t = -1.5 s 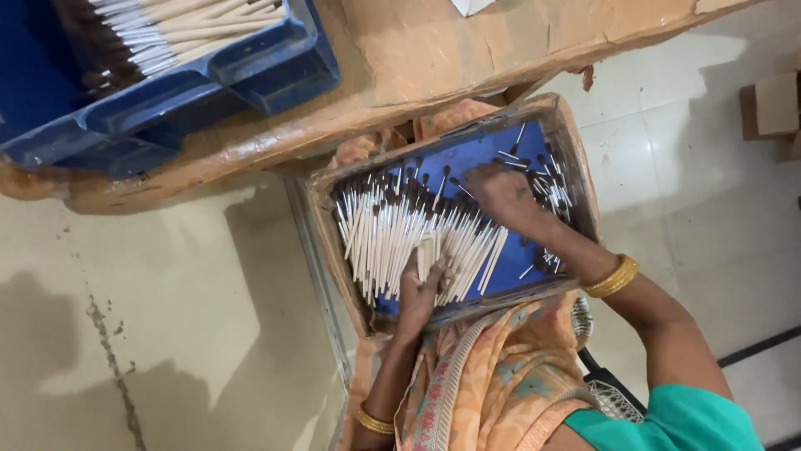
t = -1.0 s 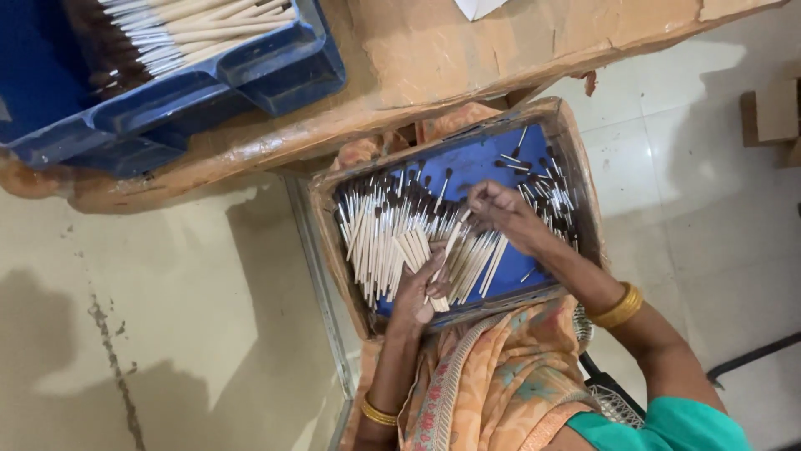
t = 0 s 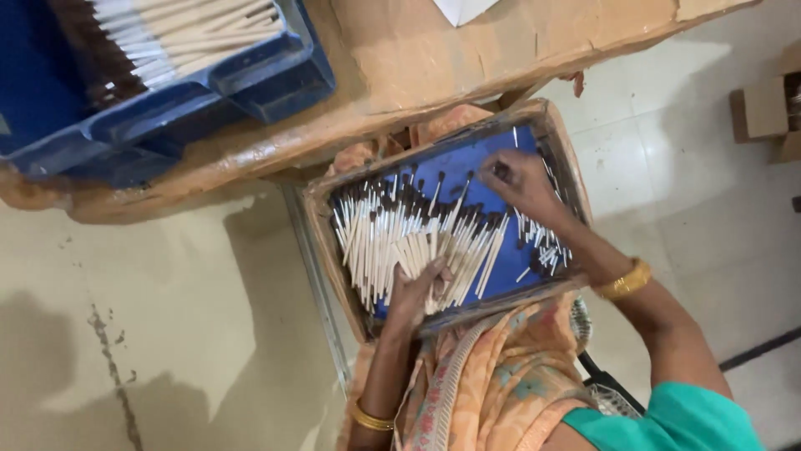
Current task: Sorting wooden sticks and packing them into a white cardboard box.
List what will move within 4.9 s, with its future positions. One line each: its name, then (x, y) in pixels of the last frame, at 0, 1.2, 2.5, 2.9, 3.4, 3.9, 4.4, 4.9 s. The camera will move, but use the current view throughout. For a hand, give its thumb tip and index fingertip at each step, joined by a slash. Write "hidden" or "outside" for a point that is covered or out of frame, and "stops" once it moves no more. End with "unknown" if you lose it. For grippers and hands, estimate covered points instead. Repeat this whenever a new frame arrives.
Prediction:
bundle of wooden sticks: (418, 261) (420, 277) (423, 267) (435, 259) (421, 276) (433, 261) (462, 268) (443, 259)
left hand: (436, 262)/(439, 253) (435, 278)/(436, 270) (436, 273)/(440, 265) (452, 263)/(459, 252) (435, 276)/(438, 268) (453, 263)/(459, 251) (456, 272)/(457, 251) (436, 270)/(439, 245)
right hand: (484, 175)/(487, 170) (514, 176)/(511, 163) (494, 158)/(496, 147) (479, 217)/(478, 220) (522, 177)/(517, 161) (483, 215)/(482, 216) (518, 209)/(527, 200) (513, 178)/(516, 172)

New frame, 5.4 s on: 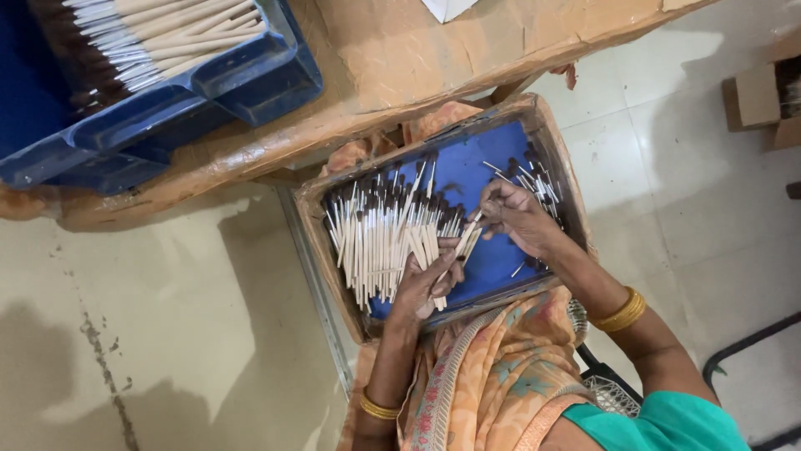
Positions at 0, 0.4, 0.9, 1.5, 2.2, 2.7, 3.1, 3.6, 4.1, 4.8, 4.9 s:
bundle of wooden sticks: (427, 254) (435, 261) (400, 274) (423, 255) (412, 265) (423, 254) (414, 273) (420, 254) (412, 273) (430, 251) (430, 250)
left hand: (450, 255)/(457, 242) (457, 259)/(458, 248) (414, 278)/(416, 268) (442, 260)/(452, 248) (424, 279)/(425, 264) (446, 261)/(451, 251) (424, 278)/(422, 268) (437, 261)/(447, 250) (424, 278)/(421, 266) (449, 262)/(454, 252) (450, 261)/(453, 252)
right hand: (487, 203)/(485, 203) (477, 218)/(477, 220) (498, 192)/(497, 182) (477, 209)/(475, 212) (490, 198)/(488, 188) (465, 223)/(464, 222) (497, 186)/(499, 175) (469, 214)/(466, 216) (495, 153)/(511, 143) (471, 220)/(471, 222) (468, 224)/(468, 225)

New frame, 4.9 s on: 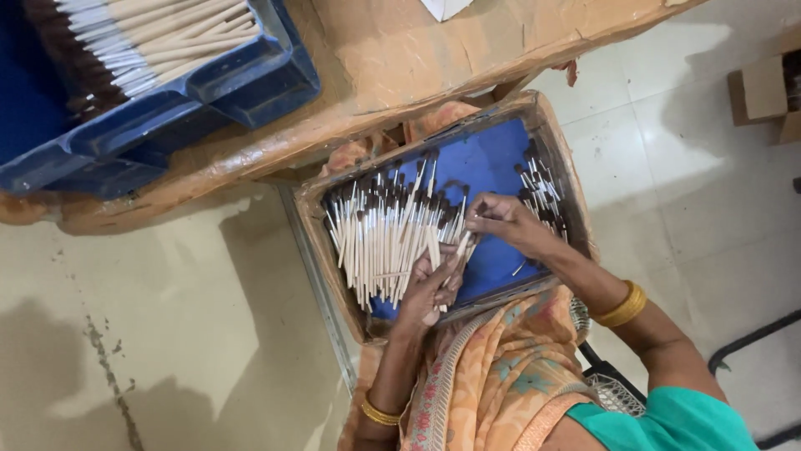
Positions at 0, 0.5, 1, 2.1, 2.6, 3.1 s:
bundle of wooden sticks: (433, 251) (409, 272) (436, 255) hidden hidden hidden
left hand: (454, 262)/(457, 252) (418, 279)/(420, 269) (448, 259)/(458, 245) (436, 266)/(444, 254) (438, 265)/(446, 259) (423, 263)/(425, 240)
right hand: (471, 223)/(471, 224) (527, 188)/(524, 183) (487, 205)/(483, 207) (473, 209)/(467, 210) (472, 215)/(470, 219) (463, 209)/(462, 202)

